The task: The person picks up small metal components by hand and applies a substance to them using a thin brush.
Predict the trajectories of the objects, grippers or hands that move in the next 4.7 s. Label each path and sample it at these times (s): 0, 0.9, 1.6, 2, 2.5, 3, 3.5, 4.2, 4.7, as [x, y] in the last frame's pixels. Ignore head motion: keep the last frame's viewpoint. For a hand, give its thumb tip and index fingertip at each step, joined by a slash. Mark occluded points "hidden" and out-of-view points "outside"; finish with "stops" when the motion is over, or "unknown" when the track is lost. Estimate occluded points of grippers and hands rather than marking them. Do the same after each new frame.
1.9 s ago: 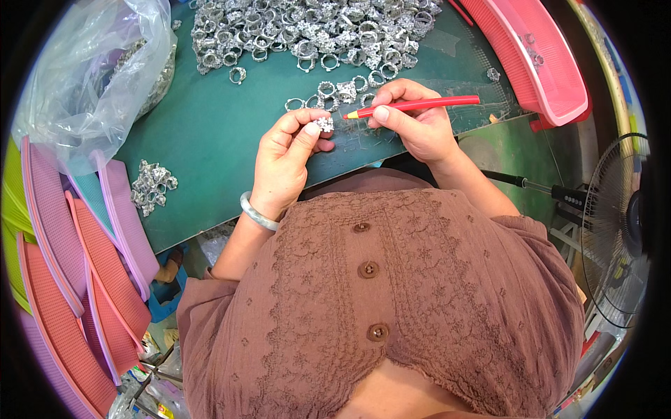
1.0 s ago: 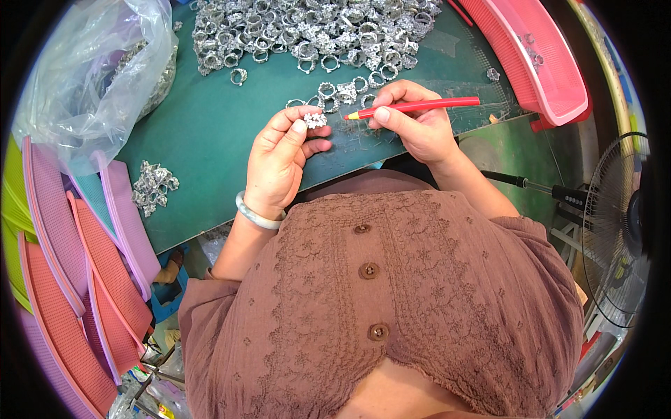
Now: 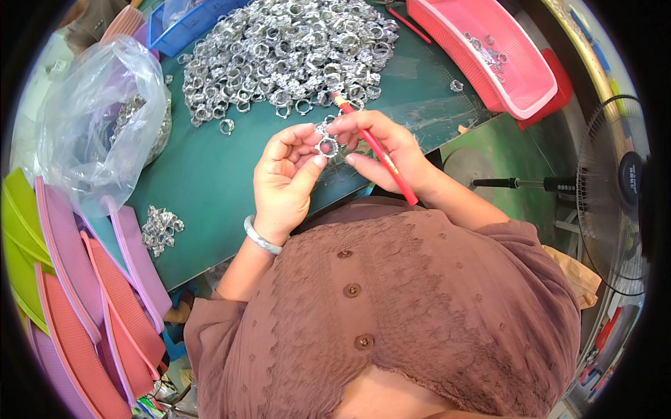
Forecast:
red pencil-like applicator: [375, 148] [498, 47] [405, 90] [397, 91] [397, 91] [397, 91] [405, 93] [422, 102] [371, 132]
silver ornate metal ring: [320, 132] [320, 132] [296, 131] [289, 141] [288, 151] [299, 144] [306, 160] [308, 162] [311, 164]
left hand: [322, 159]/[310, 127] [303, 145]/[296, 122] [294, 127]/[294, 120] [290, 139]/[288, 128] [287, 147]/[288, 136] [299, 149]/[300, 127] [305, 166]/[307, 146] [307, 168]/[310, 148] [309, 170]/[312, 149]
right hand: [350, 161]/[339, 131] [481, 35]/[490, 19] [407, 73]/[392, 56] [330, 139]/[311, 109] [301, 159]/[286, 142] [312, 150]/[302, 132] [415, 88]/[400, 79] [401, 94]/[381, 93] [338, 153]/[339, 144]

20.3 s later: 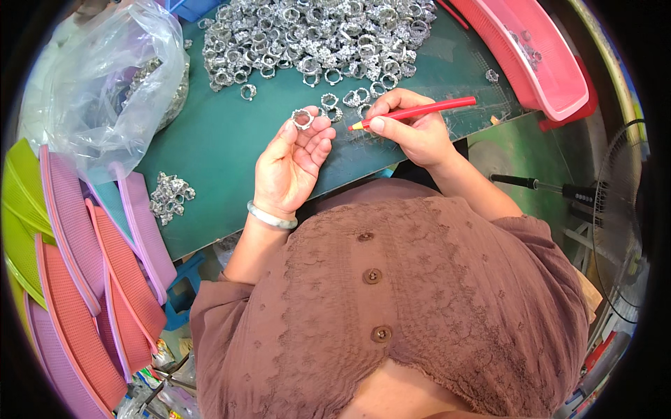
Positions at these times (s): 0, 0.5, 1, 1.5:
red pencil-like applicator: [413, 111] [408, 116] [435, 122] [432, 78]
silver ornate metal ring: [302, 119] [340, 57] hidden hidden
left hand: [287, 124]/[312, 111] [325, 50]/[344, 54] outside [389, 91]/[380, 89]
right hand: [373, 123]/[376, 119] [365, 137]/[374, 135] [406, 105]/[404, 93] [450, 65]/[441, 46]

